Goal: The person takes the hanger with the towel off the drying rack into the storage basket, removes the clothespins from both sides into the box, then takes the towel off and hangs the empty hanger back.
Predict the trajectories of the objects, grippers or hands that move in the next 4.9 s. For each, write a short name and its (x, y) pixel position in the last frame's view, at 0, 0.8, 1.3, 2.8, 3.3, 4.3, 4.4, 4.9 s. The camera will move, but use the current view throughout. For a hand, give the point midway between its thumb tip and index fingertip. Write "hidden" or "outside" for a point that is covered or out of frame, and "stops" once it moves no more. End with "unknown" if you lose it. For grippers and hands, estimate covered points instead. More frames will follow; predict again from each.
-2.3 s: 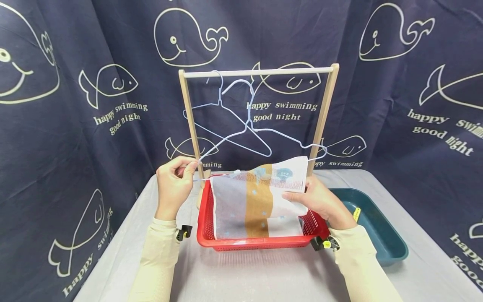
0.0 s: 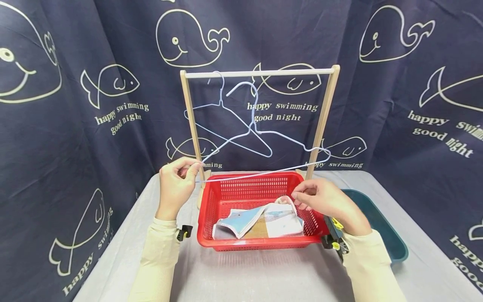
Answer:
light blue wire hanger: (253, 132) (258, 137) (262, 140) (263, 144) (277, 135) (329, 114) (334, 111) (346, 100)
left hand: (203, 164) (207, 167) (211, 169) (209, 167) (200, 149) (196, 142) (197, 143) (202, 147)
right hand: (298, 198) (315, 175) (323, 162) (321, 168) (337, 161) (397, 151) (401, 149) (411, 140)

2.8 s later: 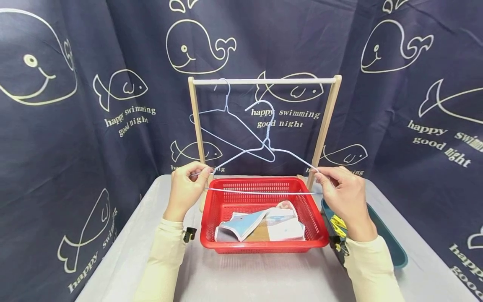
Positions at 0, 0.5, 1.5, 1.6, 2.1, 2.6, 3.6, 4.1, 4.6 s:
light blue wire hanger: (266, 148) (280, 140) (330, 121) (336, 118) (347, 108) (326, 111) (292, 113) (291, 114) hidden
left hand: (214, 170) (206, 152) (201, 145) (202, 146) (207, 150) (208, 154) stops
right hand: (322, 173) (338, 167) (396, 158) (400, 156) (409, 148) (383, 140) (339, 136) (336, 139) unknown

